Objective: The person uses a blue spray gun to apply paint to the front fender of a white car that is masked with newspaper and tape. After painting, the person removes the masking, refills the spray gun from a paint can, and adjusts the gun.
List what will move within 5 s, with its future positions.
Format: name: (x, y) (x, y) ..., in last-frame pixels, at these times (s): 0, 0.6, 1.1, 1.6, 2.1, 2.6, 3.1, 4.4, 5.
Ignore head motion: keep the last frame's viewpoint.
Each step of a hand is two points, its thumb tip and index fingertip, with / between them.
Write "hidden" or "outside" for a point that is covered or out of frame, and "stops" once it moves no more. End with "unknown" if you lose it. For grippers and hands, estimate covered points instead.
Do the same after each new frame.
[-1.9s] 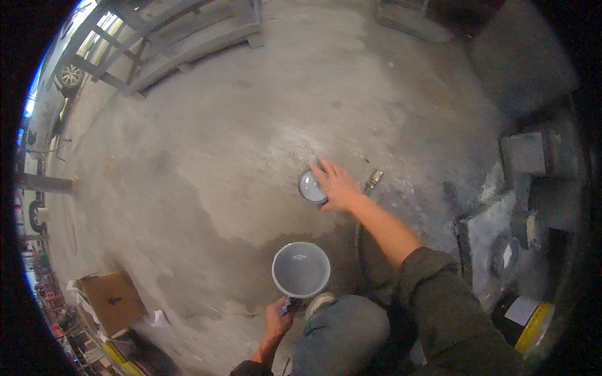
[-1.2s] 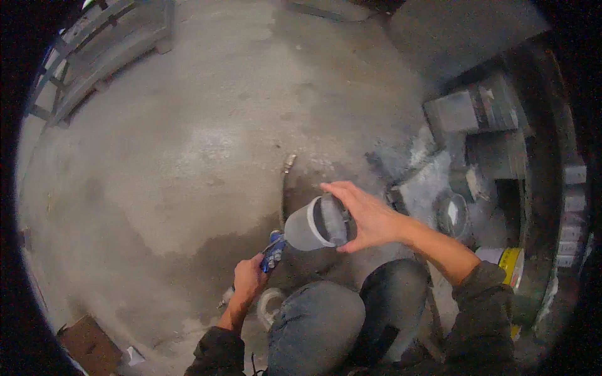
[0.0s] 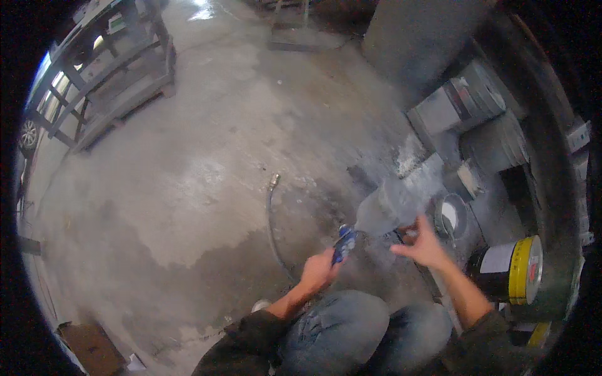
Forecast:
blue spray gun with gray cup: (345, 241) (478, 232) (487, 261) (481, 259) (488, 259) (567, 161) (556, 137) (532, 234) (533, 246)
round gray cup lid: (399, 201) (524, 186) (525, 225) (515, 221) (527, 222) hidden hidden (572, 238) (571, 260)
air hose with metal coupler: (271, 235) (266, 216) (274, 213) (403, 232) (440, 242) (468, 244) (458, 241) hidden (487, 248)
left hand: (345, 259)/(334, 253) (262, 211)/(254, 199) (270, 190)/(271, 185) (382, 153)/(378, 160) (426, 238)/(418, 227) (454, 249)/(448, 233) (460, 245)/(445, 241) (529, 248)/(527, 241) (500, 243)/(495, 253)
right hand: (393, 247)/(407, 211) (468, 234)/(466, 240) (479, 263)/(481, 268) (473, 261)/(475, 264) (481, 261)/(480, 265) (560, 149)/(560, 166) (546, 135)/(548, 156) (517, 227)/(521, 226) (533, 239)/(528, 235)

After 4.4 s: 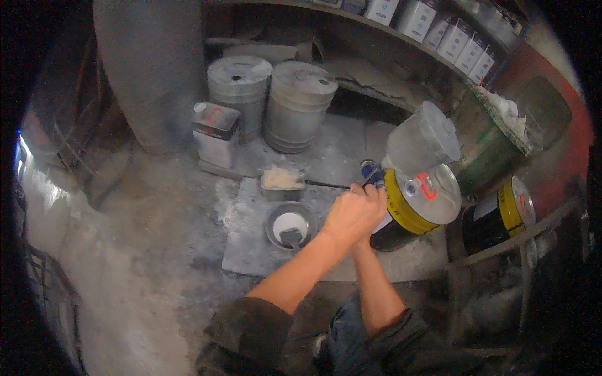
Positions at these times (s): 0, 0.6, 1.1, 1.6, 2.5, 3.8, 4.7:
blue spray gun with gray cup: (376, 177) (387, 187) (387, 188) (379, 173) (381, 179) (376, 188) (374, 193)
round gray cup lid: (439, 131) (461, 157) (459, 148) (461, 142) (453, 141) (448, 133) (442, 127)
air hose with metal coupler: hidden (303, 270) (307, 273) hidden hidden (241, 307) (243, 310)
left hand: (378, 202)/(366, 200) (339, 224)/(346, 233) (342, 224)/(350, 239) (391, 206)/(393, 191) (388, 211)/(381, 199) (319, 282)/(313, 268) (318, 289)/(314, 275)
right hand: (348, 191)/(354, 183) (378, 184)/(372, 182) (372, 187)/(370, 189) (373, 201)/(372, 190) (361, 199)/(372, 192) (361, 189)/(365, 190) (363, 198)/(373, 189)

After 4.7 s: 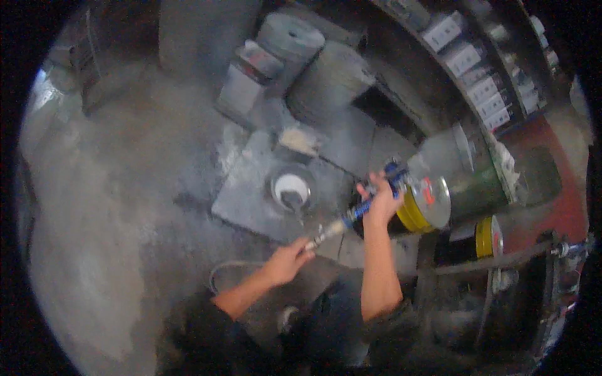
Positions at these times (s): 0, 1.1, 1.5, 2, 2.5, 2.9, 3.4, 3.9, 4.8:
blue spray gun with gray cup: (391, 180) (396, 178) (382, 152) (395, 168) (411, 181) (417, 164) (263, 246) (250, 273) (274, 283)
round gray cup lid: (465, 148) (484, 159) (457, 120) (474, 145) (474, 177) (498, 159) (242, 152) (204, 209) (249, 272)
air hose with metal coupler: (221, 266) (220, 267) (211, 250) (216, 262) (239, 278) (246, 248) (116, 292) (194, 321) (194, 321)
left hand: (313, 258)/(310, 243) (310, 255)/(308, 237) (302, 245)/(299, 228) (305, 245)/(303, 223) (329, 267)/(321, 244) (224, 279)/(227, 261) (126, 282)/(118, 276) (123, 264)/(124, 248) (256, 305)/(266, 250)
right hand: (381, 182)/(390, 177) (382, 175)/(390, 174) (369, 159)/(382, 156) (384, 163)/(384, 165) (411, 171)/(410, 189) (398, 158)/(399, 171) (274, 266)/(281, 260) (253, 287)/(252, 273) (279, 302)/(273, 273)

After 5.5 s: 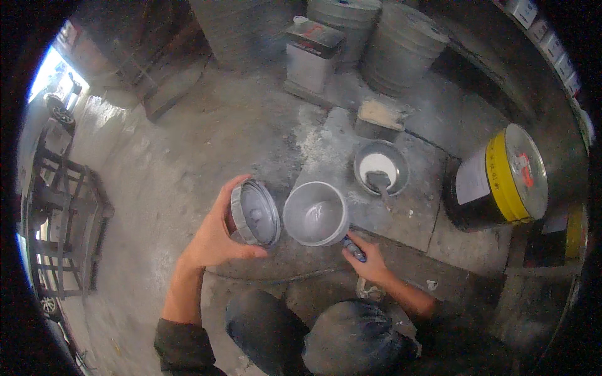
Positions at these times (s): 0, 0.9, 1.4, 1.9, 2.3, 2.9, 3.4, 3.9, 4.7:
blue spray gun with gray cup: (346, 242) (440, 54) (406, 10) outside (420, 69) (432, 197) (442, 188) stops
round gray cup lid: (256, 213) (199, 218) (190, 267) (191, 270) (203, 232) (295, 188) (322, 173) (328, 167) (310, 173)
gray paintbrush: (379, 182) (379, 182) (379, 182) (379, 182) (379, 182) (379, 182) (381, 167) (403, 168) (391, 175)
left hand: (266, 253)/(250, 180) (210, 230)/(181, 210) (205, 282)/(171, 260) (206, 286)/(173, 262) (183, 249)/(193, 226) (274, 207)/(278, 209) (304, 184)/(308, 188) (312, 175)/(314, 181) (287, 184)/(288, 185)
right hand: (345, 254)/(347, 228) (436, 74)/(435, 53) (415, 21)/(411, 10) outside (413, 86)/(420, 67) (417, 210)/(432, 195) (386, 179)/(387, 170) (417, 157)/(417, 162) (406, 170)/(406, 171)

